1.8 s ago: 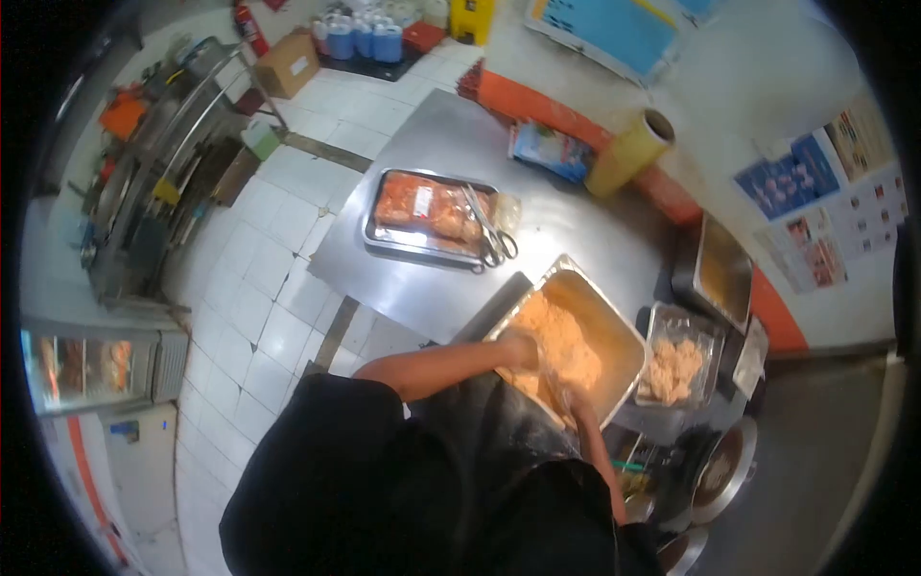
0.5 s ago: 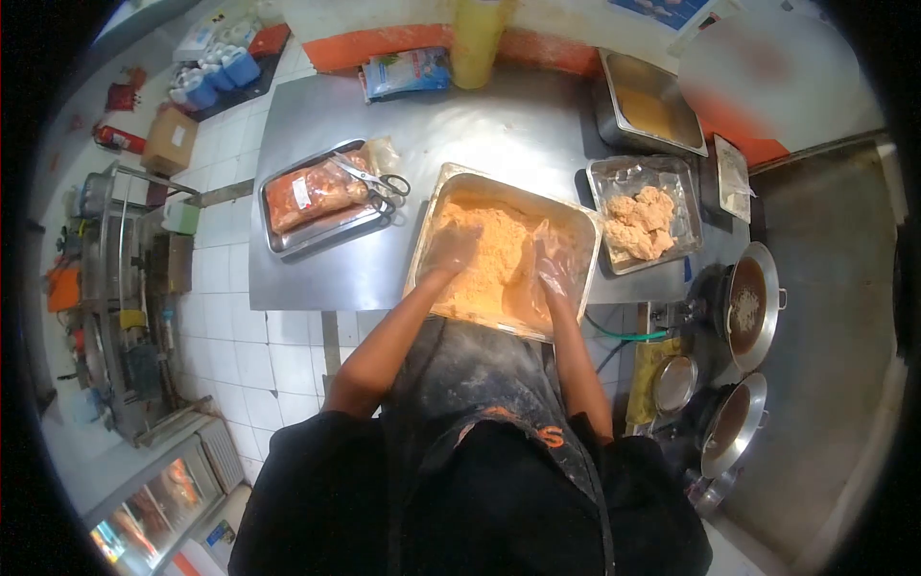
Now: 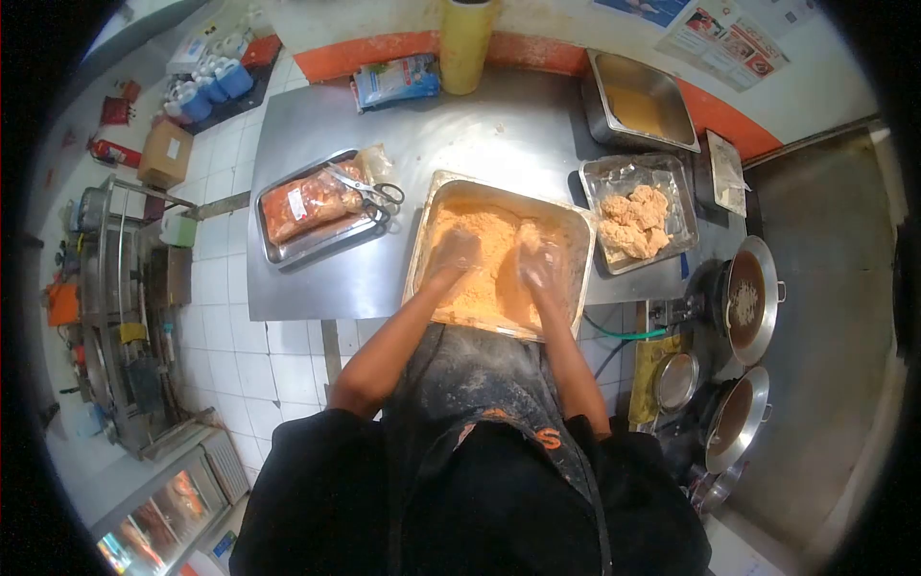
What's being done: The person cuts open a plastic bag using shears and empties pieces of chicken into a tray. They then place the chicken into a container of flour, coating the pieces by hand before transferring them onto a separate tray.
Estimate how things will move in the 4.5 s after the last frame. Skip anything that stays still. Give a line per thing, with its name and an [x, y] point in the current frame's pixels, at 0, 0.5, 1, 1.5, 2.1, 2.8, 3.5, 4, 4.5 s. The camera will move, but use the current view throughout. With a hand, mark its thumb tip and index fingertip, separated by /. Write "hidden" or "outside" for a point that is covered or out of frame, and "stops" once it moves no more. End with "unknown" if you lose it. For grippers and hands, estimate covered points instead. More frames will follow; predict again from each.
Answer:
breaded chicken piece: [528, 235] [522, 236] [516, 238] [498, 230] [488, 235] [582, 227] [667, 229] stops
left hand: [480, 240]/[469, 236] [492, 231]/[483, 235] [485, 239]/[468, 213] [486, 243]/[477, 208] [505, 246]/[492, 206] [474, 226]/[469, 214] [481, 233]/[462, 225] [530, 237]/[521, 218] [394, 266]/[409, 229]
right hand: [517, 237]/[525, 239] [512, 236]/[535, 230] [526, 239]/[535, 227] [541, 235]/[546, 228] [521, 238]/[526, 233] [603, 218]/[613, 211] [674, 217]/[676, 215] [528, 204]/[517, 194] [488, 217]/[490, 220]

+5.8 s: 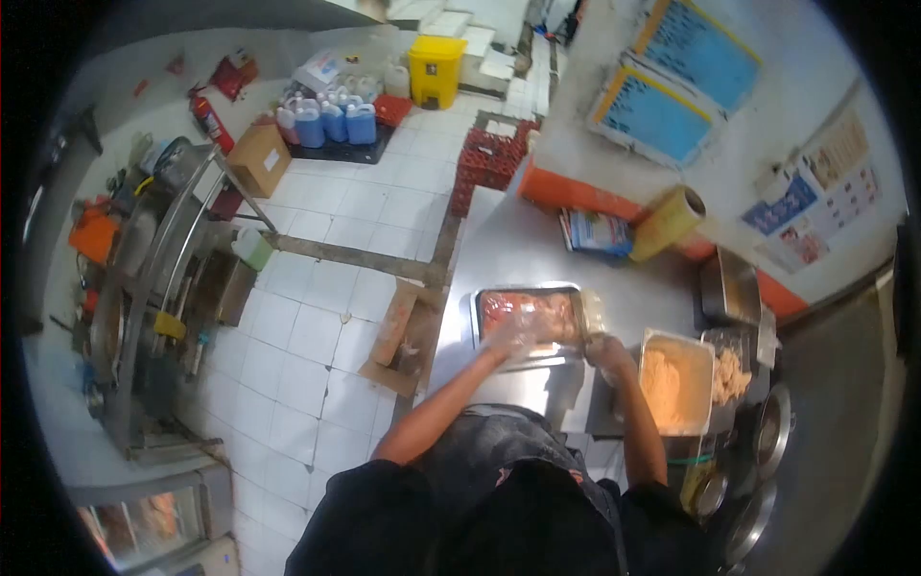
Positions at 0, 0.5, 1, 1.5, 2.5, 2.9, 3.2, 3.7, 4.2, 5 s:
black-handled kitchen shears: [584, 334] [622, 376] [612, 370] [626, 357] [629, 327] [627, 307] [622, 308] [619, 300] [621, 293] [610, 290]
clear plastic bag of raw chicken: [532, 315] [543, 321] [530, 329] [544, 313] [564, 303] stops
left hand: [543, 326]/[548, 314] [605, 311]/[604, 309] [583, 317]/[584, 309] [593, 291]/[604, 287] [592, 269]/[602, 265] [590, 275]/[604, 270] [580, 273]/[599, 267] [580, 275]/[597, 265] stops
right hand: [592, 344]/[589, 339] [618, 393]/[617, 380] [605, 389]/[608, 373] [618, 382]/[620, 368] [638, 351]/[636, 325] [632, 339]/[626, 302] [621, 335]/[619, 303] [624, 319]/[611, 297] [623, 304]/[615, 297] [602, 298]/[603, 292]

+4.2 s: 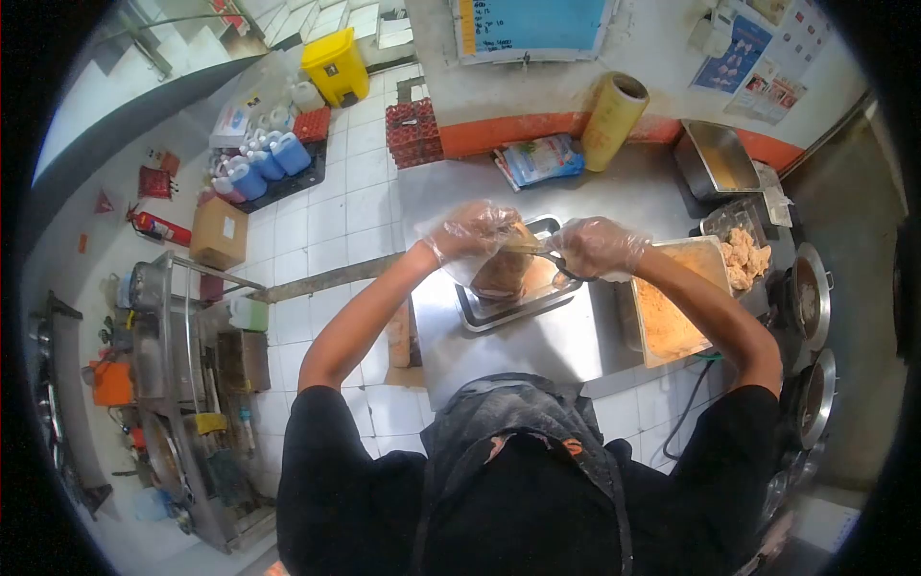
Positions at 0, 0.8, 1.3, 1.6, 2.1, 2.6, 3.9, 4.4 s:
black-handled kitchen shears: [543, 252] [523, 256] [567, 281] [513, 239] stops
clear plastic bag of raw chicken: [502, 265] [505, 267] [494, 258] [497, 259] [481, 268] [465, 277] [484, 272] [485, 279]
left hand: [499, 241]/[522, 215] [504, 240]/[518, 211] [463, 223]/[455, 194] [466, 235]/[467, 214] [535, 267]/[525, 244] [526, 287]/[525, 270] [462, 227]/[463, 220] [457, 246]/[466, 247]
right hand: [567, 251]/[557, 244] [540, 252]/[541, 244] [573, 286]/[576, 272] [595, 215]/[569, 199] [590, 197]/[545, 130] [558, 173]/[546, 134] [495, 272]/[500, 261] [511, 280]/[508, 263]

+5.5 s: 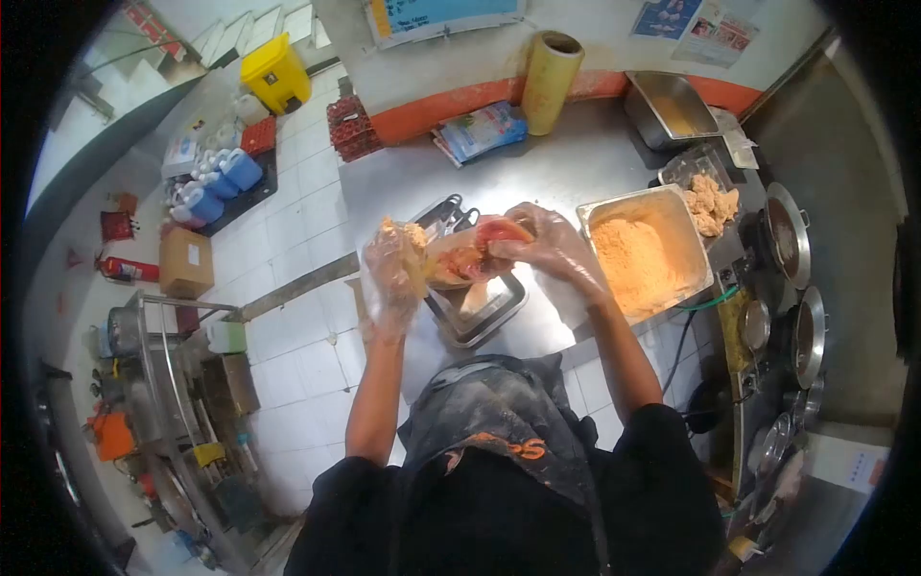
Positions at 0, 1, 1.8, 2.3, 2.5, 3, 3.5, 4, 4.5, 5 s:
clear plastic bag of raw chicken: [448, 261] [426, 268] [419, 268] [437, 257] [444, 254] [448, 262] [450, 261] [447, 266] [459, 276] [455, 279]
raw chicken piece: [502, 235] [618, 253] stops
raw chicken piece: hidden hidden hidden [625, 244] [626, 251] [629, 271] stops
left hand: [411, 245]/[395, 226] [383, 234]/[406, 236] [399, 241]/[388, 235] [406, 244]/[390, 225] [409, 247]/[392, 228] [433, 251]/[416, 231] [435, 242]/[424, 225] [419, 236]/[420, 234] [437, 236]/[445, 241] [431, 243]/[432, 239]
right hand: [501, 245]/[509, 221] [436, 272]/[442, 262] [425, 273]/[433, 254] [600, 242]/[603, 222] [552, 241]/[550, 230] [453, 264]/[456, 260] [448, 267]/[463, 257] [469, 273]/[477, 266] [463, 283]/[470, 262] [456, 279]/[456, 260]

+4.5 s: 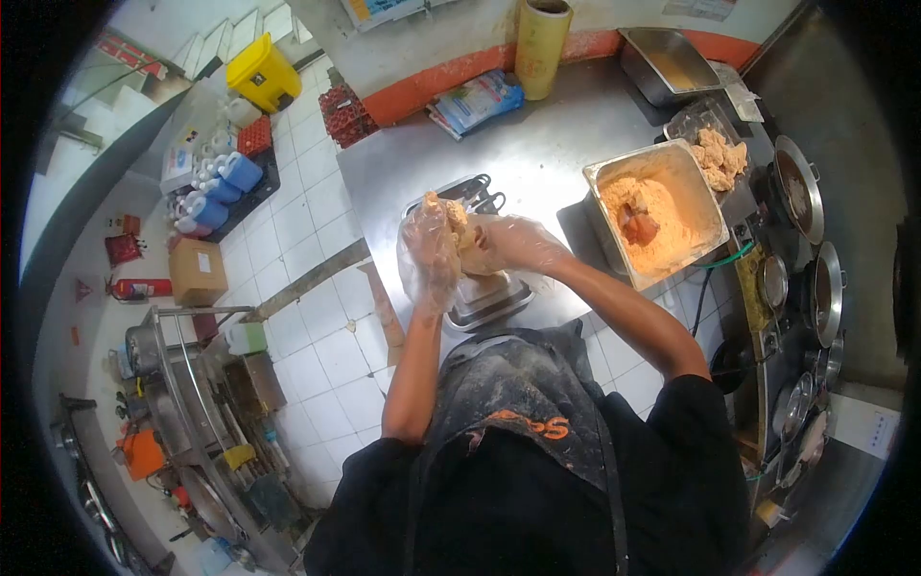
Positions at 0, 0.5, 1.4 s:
left hand: [439, 208]/[449, 213] [434, 217]/[436, 212] [441, 226]/[431, 208]
right hand: [473, 254]/[478, 232] [466, 251]/[464, 232] [452, 234]/[458, 231]

